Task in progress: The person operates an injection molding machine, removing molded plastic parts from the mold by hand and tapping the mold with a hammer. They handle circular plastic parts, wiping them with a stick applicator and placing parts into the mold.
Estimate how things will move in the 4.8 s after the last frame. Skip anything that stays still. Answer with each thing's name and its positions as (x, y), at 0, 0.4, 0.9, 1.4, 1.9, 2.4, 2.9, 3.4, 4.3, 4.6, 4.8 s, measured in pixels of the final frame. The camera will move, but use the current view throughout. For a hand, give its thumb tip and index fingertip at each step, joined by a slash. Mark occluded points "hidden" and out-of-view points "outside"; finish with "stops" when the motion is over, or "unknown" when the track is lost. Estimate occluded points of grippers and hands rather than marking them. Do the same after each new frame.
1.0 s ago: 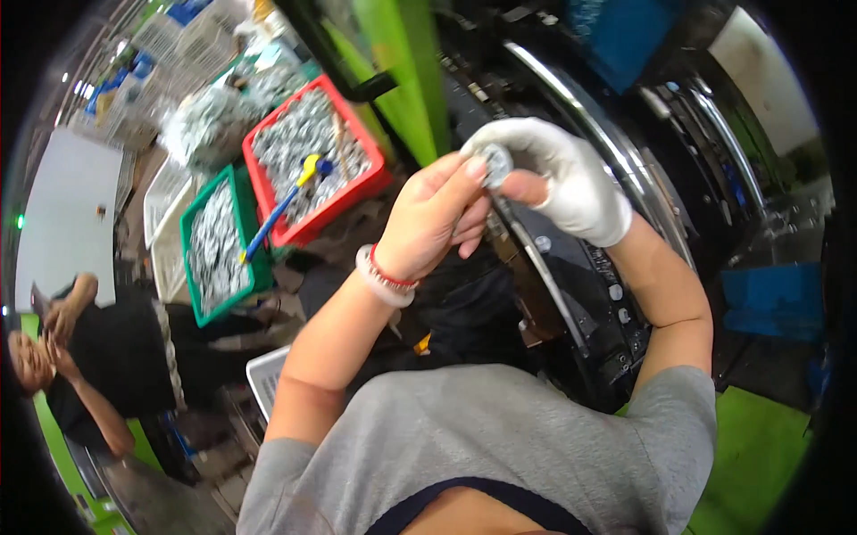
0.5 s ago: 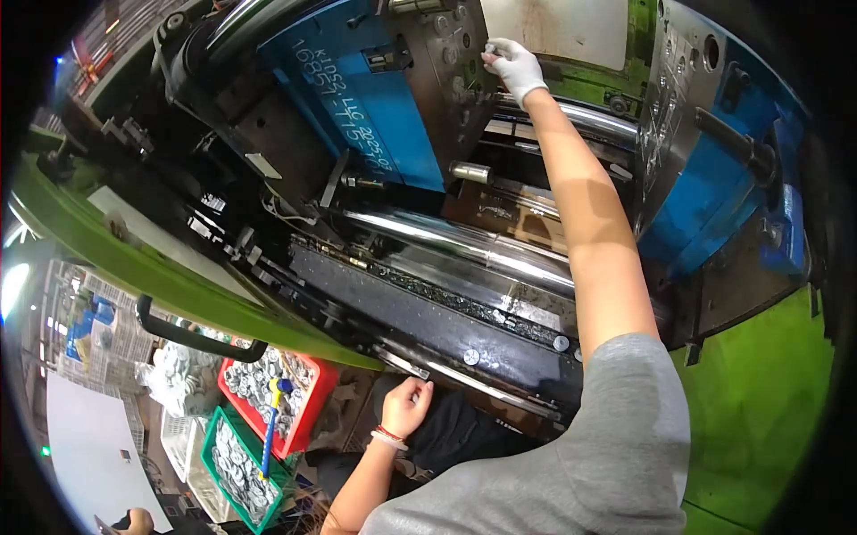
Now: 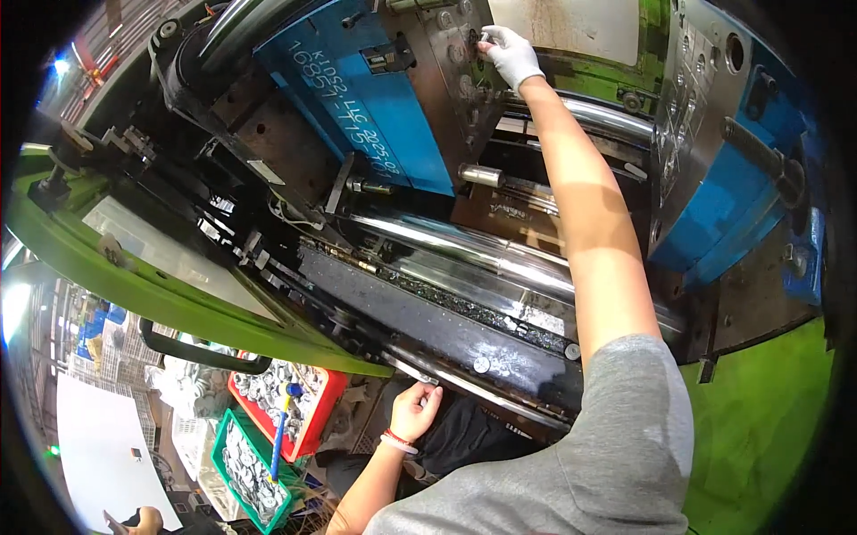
small round gray plastic disc: (430, 381) (429, 382) (431, 381) (373, 390) (375, 379) (377, 367) (370, 359) (390, 374) (413, 291) (444, 251) (463, 199)
left hand: (439, 391)/(434, 395) (440, 392)/(435, 397) (445, 390)/(439, 394) (331, 361)/(376, 336) (343, 368)/(372, 347) (362, 366)/(380, 363) (363, 370)/(392, 362) (457, 380)/(450, 379) (444, 374)/(441, 379) stops
right hand: (475, 45)/(481, 30) (473, 42)/(478, 28) (480, 43)/(481, 30) (379, 342)/(357, 327) (372, 361)/(375, 343) (383, 378)/(366, 354) (377, 376)/(364, 340) (394, 380)/(382, 361) (414, 298)/(407, 274) (429, 253)/(422, 237) (475, 147)/(470, 134)

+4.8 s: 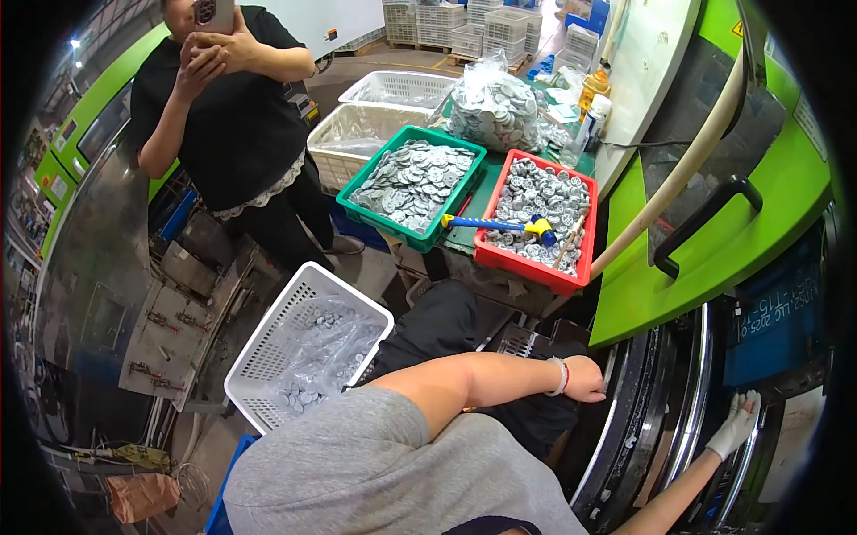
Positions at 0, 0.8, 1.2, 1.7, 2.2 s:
small round gray plastic disc: (726, 398) (777, 408) (783, 397) (785, 396) (786, 391)
right hand: (753, 401)/(755, 392) (776, 404)/(781, 405) (781, 393)/(788, 395) stops

